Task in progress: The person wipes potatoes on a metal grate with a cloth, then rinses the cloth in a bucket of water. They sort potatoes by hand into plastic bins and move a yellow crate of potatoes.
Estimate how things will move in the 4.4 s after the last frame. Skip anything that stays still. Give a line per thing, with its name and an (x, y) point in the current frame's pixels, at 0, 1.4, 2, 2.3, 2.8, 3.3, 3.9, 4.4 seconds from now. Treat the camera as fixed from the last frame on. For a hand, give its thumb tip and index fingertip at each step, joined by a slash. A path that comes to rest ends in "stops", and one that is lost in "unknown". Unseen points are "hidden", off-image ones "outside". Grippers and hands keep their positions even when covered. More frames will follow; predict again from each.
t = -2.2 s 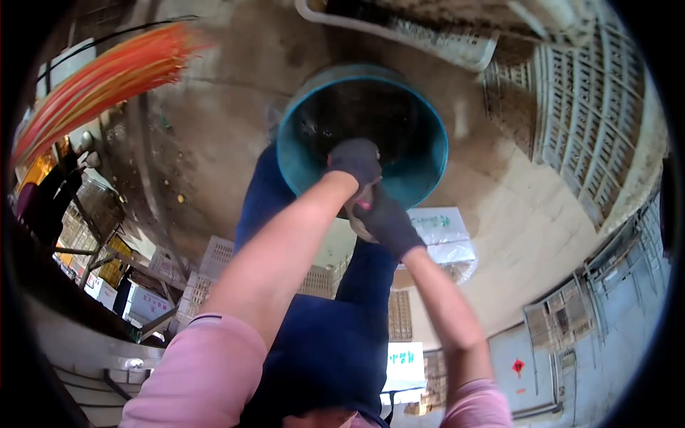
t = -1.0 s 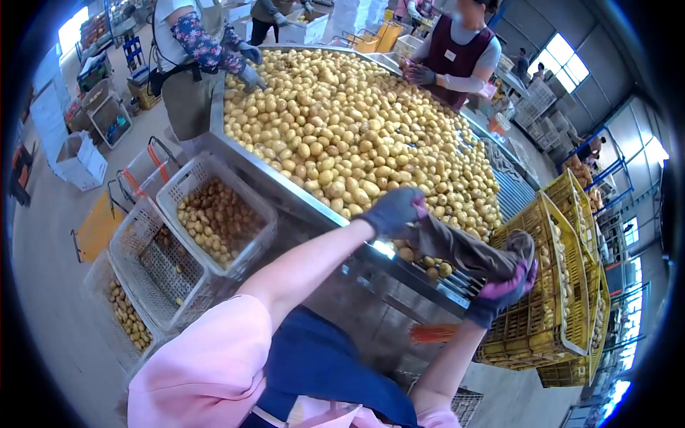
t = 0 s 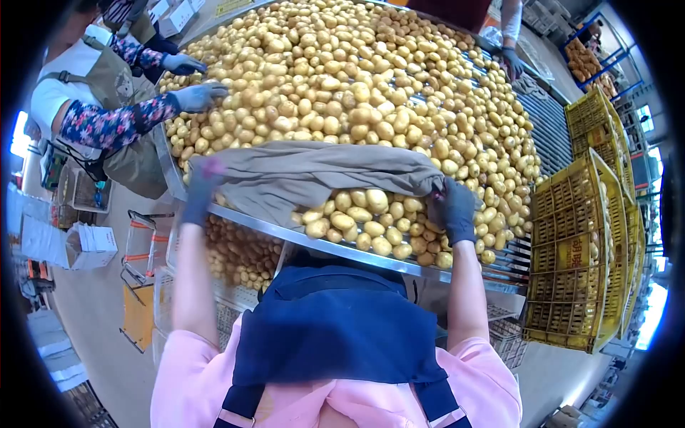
grey cloth: (316, 173) (322, 102) (307, 75) (311, 87) (316, 84) (360, 90) (334, 142) (313, 126)
left hand: (220, 171)/(218, 163) (283, 121)/(274, 100) (297, 107)/(293, 89) (289, 111)/(289, 95) (273, 141)/(272, 131) (204, 149)/(198, 137) (291, 158)/(277, 135) (306, 136)/(294, 125)
right hand: (438, 192)/(444, 180) (343, 129)/(346, 105) (328, 104)/(324, 83) (359, 94)/(353, 69) (398, 73)/(398, 71) (494, 130)/(487, 125) (317, 127)/(322, 117) (325, 121)/(327, 102)

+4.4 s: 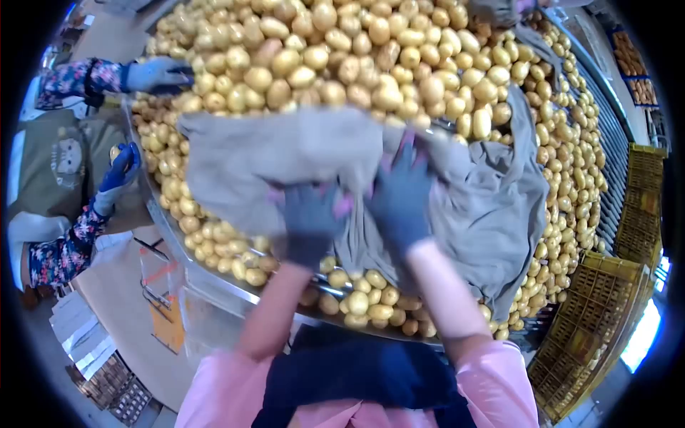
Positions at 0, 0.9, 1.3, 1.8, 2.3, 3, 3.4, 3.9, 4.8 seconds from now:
grey cloth: (359, 187) (428, 178) (460, 187) (529, 347) (485, 287) (453, 132) (469, 149) (509, 277) (593, 298)
left hand: (346, 201)/(328, 180) (339, 237)/(327, 210) (303, 216)/(293, 198) (378, 361)/(374, 335) (405, 322)/(409, 305) (426, 86)/(431, 43) (409, 173)/(406, 138) (366, 240)/(366, 225) (625, 248)/(625, 244)
right hand: (376, 177)/(382, 144) (495, 244)/(511, 222) (547, 212)/(552, 202) (599, 333)/(611, 325) (486, 310)/(511, 294) (481, 106)/(482, 109) (467, 187)/(475, 166) (510, 370)/(522, 357) (565, 336)/(582, 326)

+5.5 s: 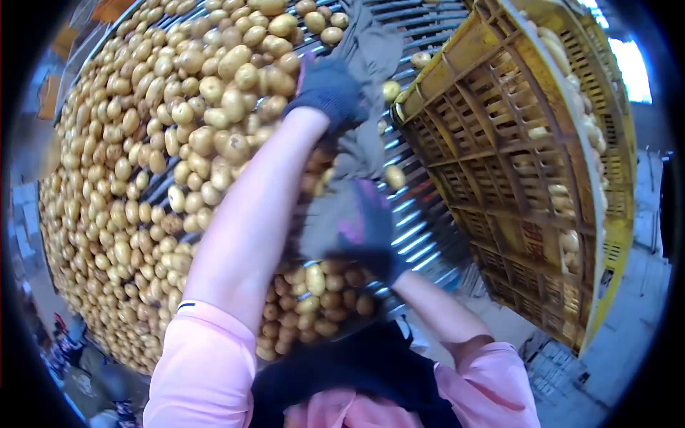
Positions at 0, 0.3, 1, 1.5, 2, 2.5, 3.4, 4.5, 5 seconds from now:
grey cloth: (353, 155) (208, 219) (328, 370) (265, 333) (140, 347) (301, 229) (199, 339) (233, 351) (233, 351)
left hand: (358, 111)/(350, 92) (194, 206)/(185, 189) (267, 401)/(245, 375) (260, 361)/(252, 358) (156, 353)/(145, 348) (282, 338)/(277, 317) (252, 404)/(239, 378) (262, 398)/(253, 395) (223, 412)/(217, 404)
right hand: (339, 224)/(355, 184) (213, 299)/(209, 275) (515, 350)/(553, 290) (274, 336)/(251, 323) (145, 356)/(120, 323) (330, 183)/(344, 160) (166, 322)/(149, 278) (161, 330)/(156, 328) (181, 362)/(170, 355)

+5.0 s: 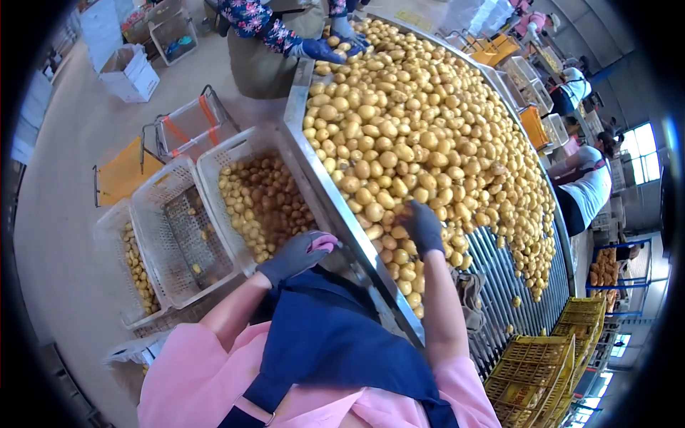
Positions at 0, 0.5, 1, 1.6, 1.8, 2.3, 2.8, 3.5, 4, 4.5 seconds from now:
brownish yellow potato: hidden hidden hidden hidden hidden hidden hidden hidden (411, 200) (310, 188)
left hand: (333, 250)/(337, 242) (328, 213)/(342, 213) (246, 199)/(255, 198) (398, 210)/(404, 183) (397, 208)/(404, 181) (399, 208)/(405, 181) (384, 162)/(386, 146) (407, 191)/(408, 183) (421, 201)/(422, 199) (316, 178)/(313, 167)
right hand: (401, 216)/(407, 205) (395, 209)/(403, 191) (409, 231)/(417, 210) (495, 175)/(501, 164) (494, 175)/(495, 169) (477, 199)/(487, 186) (474, 169)/(474, 159) (493, 164)/(497, 159) (469, 183)/(480, 177) (435, 143)/(437, 132)

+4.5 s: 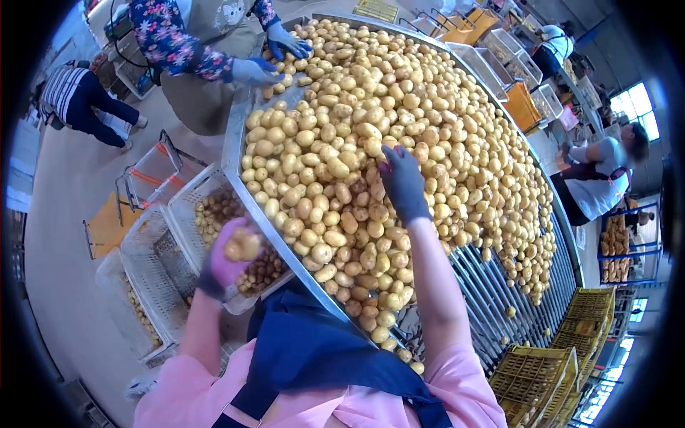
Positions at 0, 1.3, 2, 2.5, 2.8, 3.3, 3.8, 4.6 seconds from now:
grey cloth: (409, 330) (409, 330) (409, 330) (409, 330) (409, 330) (434, 317) (403, 260) (497, 335)
pale oval potato: hidden (330, 177) (185, 252) hidden hidden hidden hidden hidden
small oblong potato: hidden hidden (203, 267) (194, 283) (100, 195) hidden hidden hidden
small yellow potato: hidden (382, 190) (231, 242) hidden hidden hidden hidden hidden
left hand: (245, 237)/(245, 222) (331, 183)/(334, 167) (171, 253)/(190, 241) (178, 265)/(184, 256) (107, 188)/(98, 183) (323, 284)/(327, 256) (358, 284)/(367, 263) (342, 267)/(342, 237)
right hand: (382, 167)/(382, 153) (379, 194)/(379, 192) (240, 238)/(221, 242) (201, 281)/(186, 257) (283, 287)/(284, 263) (424, 334)/(459, 329) (432, 262)/(444, 262) (495, 327)/(500, 335)

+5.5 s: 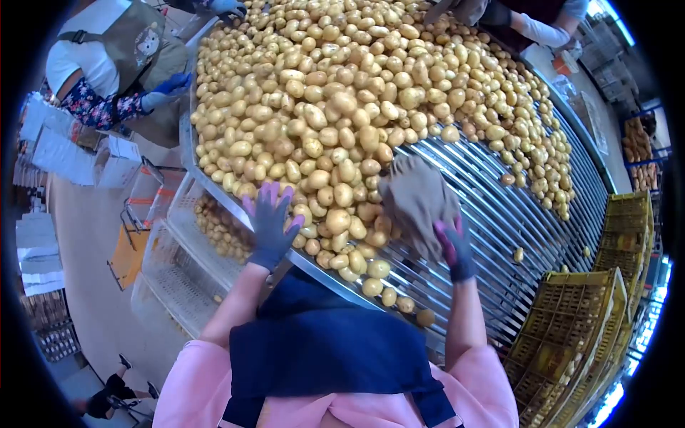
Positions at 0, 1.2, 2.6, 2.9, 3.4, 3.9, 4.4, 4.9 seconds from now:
grey cloth: (420, 203) (487, 139) (467, 262) stops
small yellow potato: hidden hidden hidden hidden hidden (274, 214) (230, 241) (209, 283)
left hand: (303, 221)/(291, 191) (326, 81)/(307, 47) (270, 206)/(245, 177) (284, 168)/(266, 141) (272, 180)/(270, 158) (270, 224)/(284, 214) (238, 249)/(226, 221) (197, 271)/(200, 268)
right hand: (432, 229)/(442, 203) (506, 157)/(512, 138) (350, 207)/(339, 188) (334, 169)/(321, 147) (339, 184)/(318, 159) (362, 215)/(356, 199) (389, 213)/(376, 197) (388, 197)/(373, 172)

